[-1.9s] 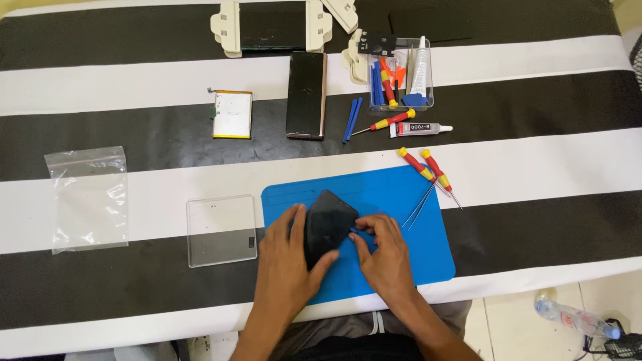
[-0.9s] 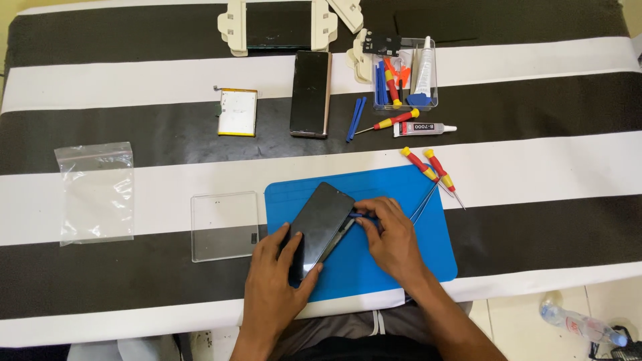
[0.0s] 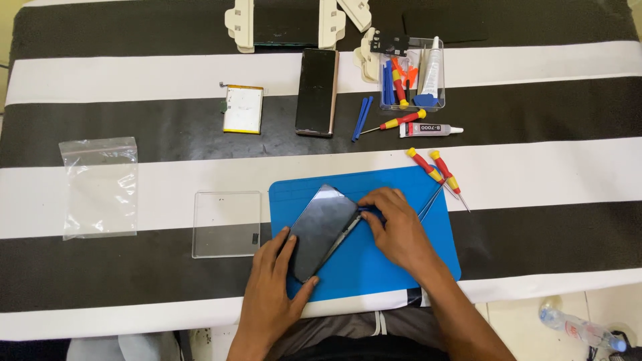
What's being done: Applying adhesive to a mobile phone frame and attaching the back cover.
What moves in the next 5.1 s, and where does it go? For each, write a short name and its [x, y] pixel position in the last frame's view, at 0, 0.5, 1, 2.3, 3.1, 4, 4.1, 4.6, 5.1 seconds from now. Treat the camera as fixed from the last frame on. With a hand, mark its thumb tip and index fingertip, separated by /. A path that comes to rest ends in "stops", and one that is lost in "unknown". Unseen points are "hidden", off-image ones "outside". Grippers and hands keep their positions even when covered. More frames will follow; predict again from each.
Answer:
black phone screen panel: [322, 231] [322, 235] [329, 239] [324, 234] [329, 240] [330, 244] stops
phone frame with exposed internals: [327, 237] [321, 231] [315, 226] hidden [313, 226] stops
small blue pry tool: [367, 210] [371, 213] [374, 210] [371, 217] [337, 200] hidden hidden hidden hidden
left hand: [316, 278]/[294, 236] [315, 279]/[299, 237] [315, 280]/[307, 242] [314, 278]/[291, 232] [314, 281]/[306, 241] [314, 273]/[302, 235] [314, 274]/[301, 234] [309, 271]/[292, 232] [303, 287]/[255, 254]
right hand: [361, 215]/[357, 202] [361, 226]/[356, 203] [378, 210]/[368, 209] [369, 223]/[364, 215] [347, 182]/[342, 187] [369, 198]/[353, 204] [363, 199]/[353, 203] [364, 201]/[350, 200] [363, 199]/[322, 188]

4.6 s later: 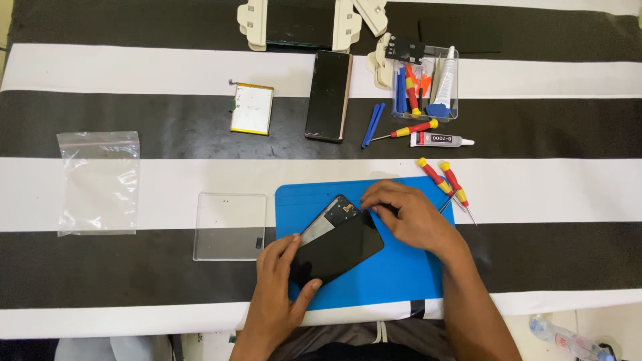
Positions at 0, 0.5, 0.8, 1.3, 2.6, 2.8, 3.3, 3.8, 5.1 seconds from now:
black phone screen panel: [336, 251] [333, 252] [337, 250] [348, 247] [354, 250] stops
phone frame with exposed internals: [321, 234] [320, 237] [326, 230] [348, 229] stops
B-7000 glue tube: [437, 140] [437, 140] [437, 140] hidden [442, 142] [441, 142] [341, 237] [338, 212] [333, 192]
small white glue cap: [467, 142] [467, 142] [467, 142] [467, 142] [472, 143] [470, 149] [368, 260] [374, 237] [449, 156]
left hand: [316, 278]/[300, 237] [306, 293]/[259, 257] [298, 282]/[261, 240] [304, 258]/[286, 211] [294, 269]/[299, 246] [307, 271]/[315, 249] [346, 246]/[358, 233] [344, 212]/[349, 209] [335, 188]/[341, 185]
right hand: [374, 209]/[360, 208] [372, 207]/[331, 194] [388, 219]/[353, 197] [413, 245]/[389, 214] [480, 142]/[474, 128] [465, 150]/[461, 138] [370, 257]/[364, 273] [376, 227]/[373, 224] [458, 161]/[457, 155]

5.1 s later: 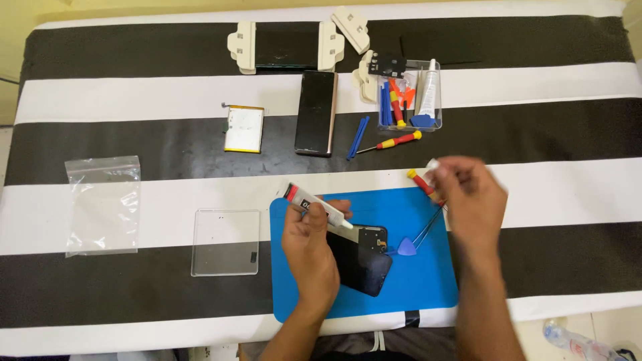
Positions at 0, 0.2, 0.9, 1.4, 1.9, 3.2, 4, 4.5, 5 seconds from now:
black phone screen panel: [351, 263] [351, 263] [351, 263] [342, 258] [342, 241] stops
phone frame with exposed internals: [343, 240] [343, 240] [343, 240] [342, 239] [343, 226] stops
B-7000 glue tube: [316, 206] [334, 198] [393, 177] [393, 188] [396, 192] [382, 205] [385, 208] stops
left hand: [316, 201]/[325, 198] [348, 201]/[344, 195] [315, 237]/[302, 208] [317, 279]/[293, 240] [295, 262]/[300, 213] [320, 243]/[318, 211] stops
right hand: [441, 169]/[440, 163] [443, 164]/[441, 160] [401, 172]/[393, 168] [391, 191]/[393, 177] [390, 200]/[397, 178] [370, 214]/[380, 196] stops

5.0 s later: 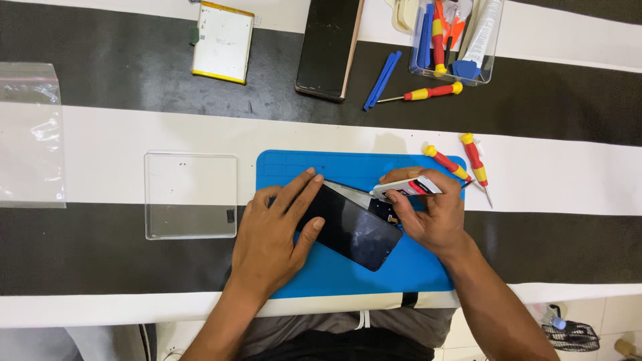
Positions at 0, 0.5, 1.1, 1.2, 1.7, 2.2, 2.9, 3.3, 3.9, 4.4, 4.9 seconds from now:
B-7000 glue tube: [407, 188] [410, 188] [408, 190] [408, 190] [406, 192] [414, 195] [410, 193] [414, 194] stops
right hand: [391, 188]/[412, 170] [392, 187]/[411, 170] [391, 188]/[413, 174] [391, 187]/[413, 173] [388, 188]/[409, 175] [396, 195]/[419, 180] [391, 194]/[415, 178] [397, 192]/[422, 176] [397, 193]/[424, 177] stops

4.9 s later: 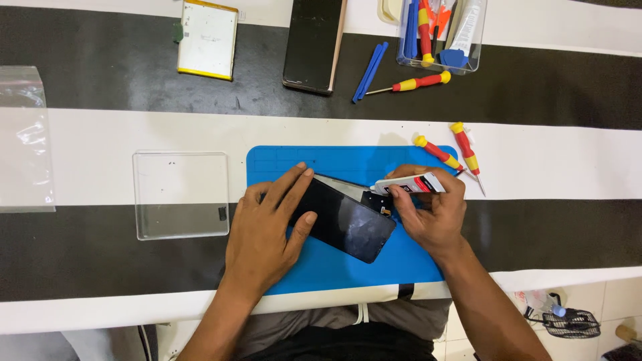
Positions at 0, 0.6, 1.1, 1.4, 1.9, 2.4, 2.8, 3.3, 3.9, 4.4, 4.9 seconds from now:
B-7000 glue tube: [409, 186] [416, 183] [418, 183] [419, 184] [425, 197] [422, 193] [427, 192] [430, 191] [433, 192] [437, 190] [440, 190]
right hand: [392, 184]/[418, 168] [399, 184]/[426, 167] [402, 183]/[432, 167] [403, 185]/[433, 166] [408, 195]/[431, 185] [407, 192]/[437, 177] [411, 190]/[442, 176] [415, 189]/[446, 175] [417, 188]/[449, 176] [419, 190]/[450, 176] [423, 190]/[454, 174]

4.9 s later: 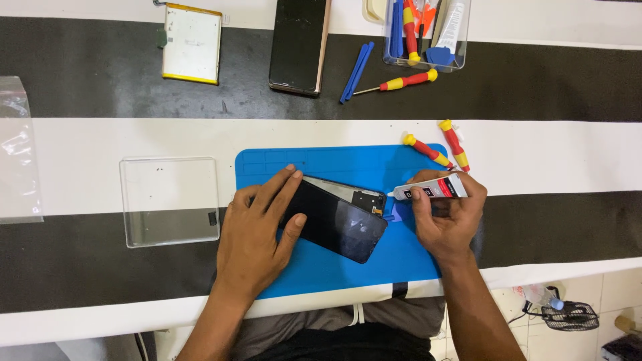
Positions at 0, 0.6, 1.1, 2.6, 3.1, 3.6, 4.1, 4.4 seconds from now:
B-7000 glue tube: [429, 189] [430, 189] [428, 191] [422, 197] [421, 198] [420, 198] [421, 197] [455, 185]
left hand: [303, 214]/[301, 172] [303, 215]/[301, 174] [303, 215]/[301, 172] [302, 215]/[300, 173] [303, 215]/[301, 172] [303, 215]/[301, 172] [303, 215]/[301, 172] [303, 217]/[286, 167]
right hand: [413, 189]/[442, 172] [414, 190]/[442, 174] [414, 192]/[439, 179] [411, 198]/[433, 180] [409, 200]/[431, 181] [409, 200]/[430, 181] [409, 199]/[431, 180] [444, 184]/[474, 166]

